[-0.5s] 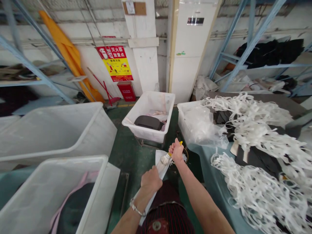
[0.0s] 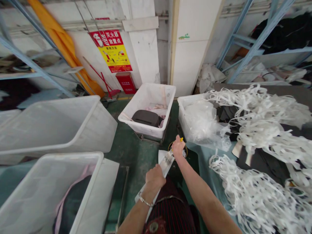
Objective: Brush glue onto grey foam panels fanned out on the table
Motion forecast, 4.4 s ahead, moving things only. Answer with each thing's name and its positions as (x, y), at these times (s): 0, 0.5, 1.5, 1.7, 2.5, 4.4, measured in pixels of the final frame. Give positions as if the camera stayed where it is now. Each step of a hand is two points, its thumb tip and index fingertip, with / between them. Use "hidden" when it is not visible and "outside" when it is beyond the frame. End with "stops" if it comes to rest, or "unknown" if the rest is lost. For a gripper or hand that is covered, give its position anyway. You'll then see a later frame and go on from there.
yellow-handled glue brush: (174, 152) (175, 151) (177, 149) (172, 155) (181, 145) hidden
white sheet with glue-caked brush: (161, 170) (163, 169) (166, 168) (166, 167) (166, 164) (165, 166)
left hand: (160, 179)/(158, 171) (162, 178)/(159, 169) (166, 178)/(163, 171) (166, 178)/(163, 170) (166, 174)/(163, 167) (163, 177)/(161, 170)

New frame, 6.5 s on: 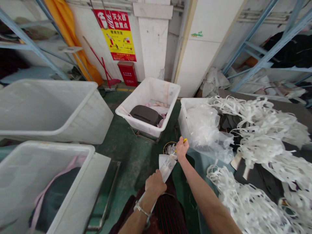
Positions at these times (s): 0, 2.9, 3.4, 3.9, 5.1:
left hand: (160, 183)/(159, 175) (165, 185)/(162, 175) (167, 184)/(164, 175) (167, 184)/(163, 175) (164, 184)/(161, 175)

